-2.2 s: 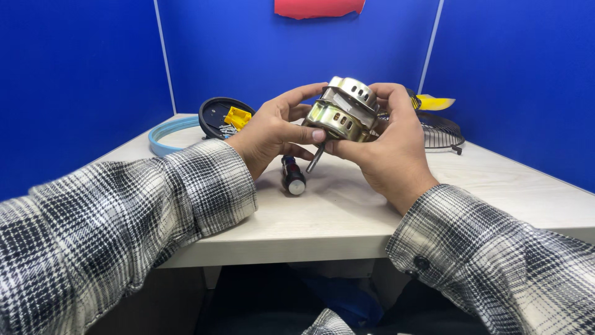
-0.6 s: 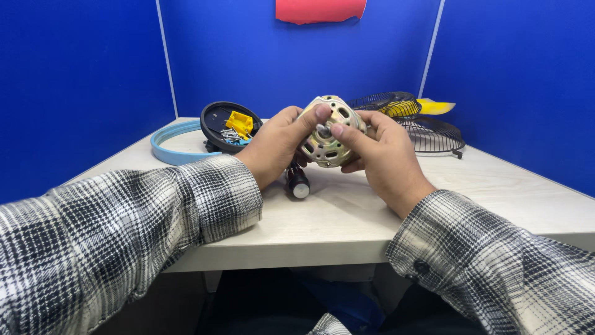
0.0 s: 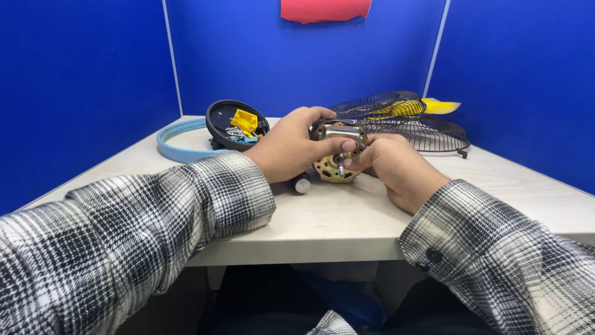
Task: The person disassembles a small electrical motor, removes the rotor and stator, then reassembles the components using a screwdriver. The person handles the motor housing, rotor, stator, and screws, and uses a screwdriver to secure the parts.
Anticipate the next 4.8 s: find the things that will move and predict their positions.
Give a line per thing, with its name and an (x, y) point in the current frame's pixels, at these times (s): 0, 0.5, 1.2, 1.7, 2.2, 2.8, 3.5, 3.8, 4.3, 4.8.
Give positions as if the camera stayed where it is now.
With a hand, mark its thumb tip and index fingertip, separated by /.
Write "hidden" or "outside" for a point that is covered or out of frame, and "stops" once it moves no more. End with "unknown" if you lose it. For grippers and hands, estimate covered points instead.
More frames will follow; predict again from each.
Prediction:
left hand: (350, 148)/(333, 121) (347, 153)/(323, 136) (232, 128)/(224, 130) (236, 134)/(233, 134) (242, 119)/(243, 120) (315, 126)/(320, 126) (319, 129)/(319, 127) (320, 132)/(323, 131) stops
right hand: (353, 160)/(344, 151) (360, 152)/(351, 149) (371, 150)/(365, 145) (368, 146)/(363, 149) (371, 144)/(371, 142) (341, 131)/(337, 134) (332, 139)/(333, 140) (331, 135)/(331, 141) (332, 145)/(341, 144) (335, 140)/(340, 147)

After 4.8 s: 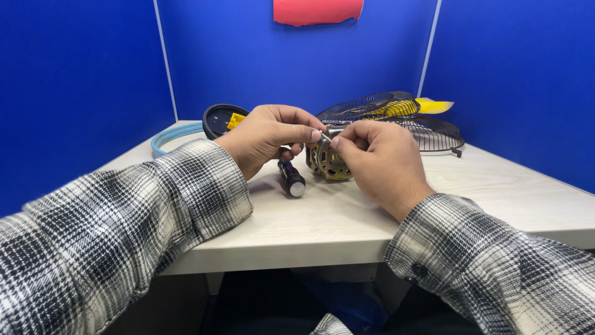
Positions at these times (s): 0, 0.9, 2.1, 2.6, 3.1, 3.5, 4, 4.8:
small silver bolt: (326, 139) (330, 141) (332, 143) (329, 139) (330, 140) (331, 139) (374, 128) (367, 131)
left hand: (319, 135)/(320, 134) (319, 136)/(321, 136) (321, 137)/(323, 138) (320, 134)/(322, 135) (319, 134)/(321, 136) (318, 131)/(317, 136) (319, 94)/(316, 102) (353, 114)/(352, 121)
right hand: (334, 143)/(339, 149) (330, 152)/(341, 152) (331, 155)/(340, 155) (333, 146)/(335, 155) (328, 154)/(338, 149) (335, 150)/(343, 150) (384, 124)/(378, 141) (373, 125)/(371, 142)

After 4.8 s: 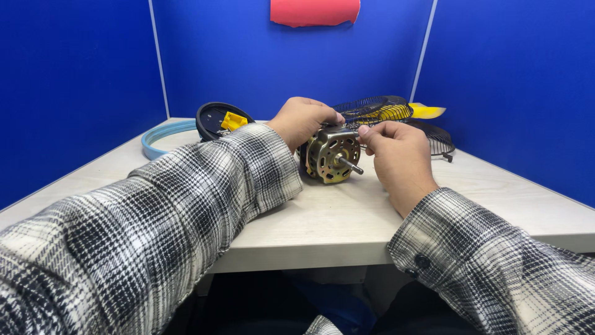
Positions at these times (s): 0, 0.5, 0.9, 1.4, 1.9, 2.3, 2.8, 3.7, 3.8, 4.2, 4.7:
left hand: (342, 117)/(341, 124) (338, 118)/(339, 125) (338, 120)/(341, 124) (342, 119)/(343, 123) (351, 120)/(354, 121) (352, 113)/(355, 121) (353, 131)/(346, 140) (333, 134)/(343, 127) (333, 134)/(344, 127) (336, 133)/(342, 127) (346, 134)/(347, 133)
right hand: (361, 127)/(359, 143) (355, 135)/(353, 139) (357, 133)/(348, 139) (359, 127)/(347, 136) (363, 119)/(354, 127) (360, 126)/(358, 133) (364, 131)/(357, 135) (353, 134)/(351, 138) stops

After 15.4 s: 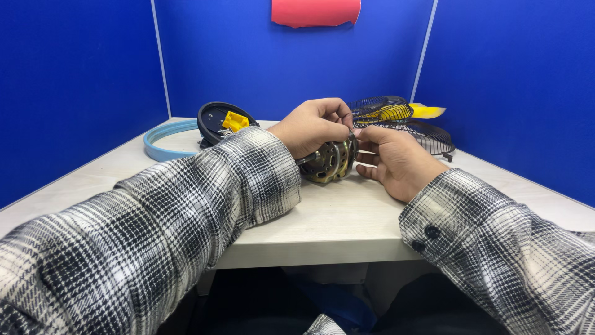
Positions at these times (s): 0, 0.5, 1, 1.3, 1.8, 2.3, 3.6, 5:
left hand: (348, 135)/(349, 130) (348, 135)/(349, 130) (348, 134)/(348, 129) (349, 133)/(350, 131) (343, 132)/(348, 126) (327, 131)/(330, 126) (330, 132)/(328, 126) (332, 133)/(332, 127)
right hand: (358, 129)/(352, 135) (359, 127)/(354, 135) (358, 129)/(350, 137) (357, 128)/(350, 137) (358, 133)/(353, 135) (349, 136)/(349, 134) (350, 134)/(352, 132) (350, 131)/(356, 122)

